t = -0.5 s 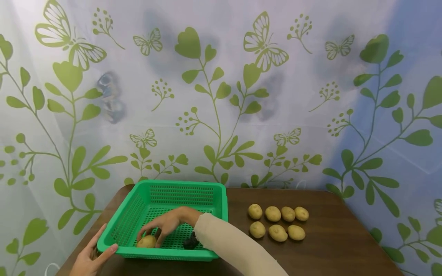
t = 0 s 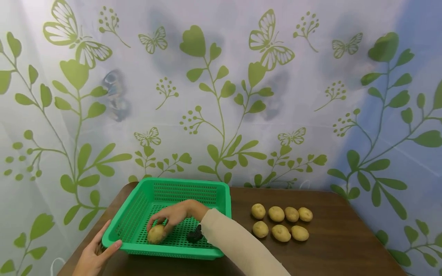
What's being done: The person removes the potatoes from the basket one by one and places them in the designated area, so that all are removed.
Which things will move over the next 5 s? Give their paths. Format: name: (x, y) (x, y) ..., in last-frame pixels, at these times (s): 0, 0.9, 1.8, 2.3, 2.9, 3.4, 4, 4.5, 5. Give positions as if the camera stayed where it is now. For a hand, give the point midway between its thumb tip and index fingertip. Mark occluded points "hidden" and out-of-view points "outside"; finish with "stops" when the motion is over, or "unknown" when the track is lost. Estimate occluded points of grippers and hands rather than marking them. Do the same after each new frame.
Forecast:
yellow potato: (157, 234) (156, 223) (171, 214) (185, 211) (202, 205) (216, 203) (234, 203) (242, 207) (253, 213)
right hand: (156, 236) (156, 225) (172, 215) (186, 214) (204, 206) (217, 205) (235, 204) (243, 208) (255, 215)

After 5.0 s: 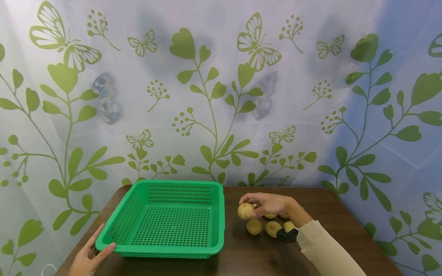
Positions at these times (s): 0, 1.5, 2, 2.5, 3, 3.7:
yellow potato: (246, 211) (289, 218) (306, 221) (310, 225) stops
right hand: (248, 212) (292, 217) (310, 219) (314, 224) (312, 226) (315, 223)

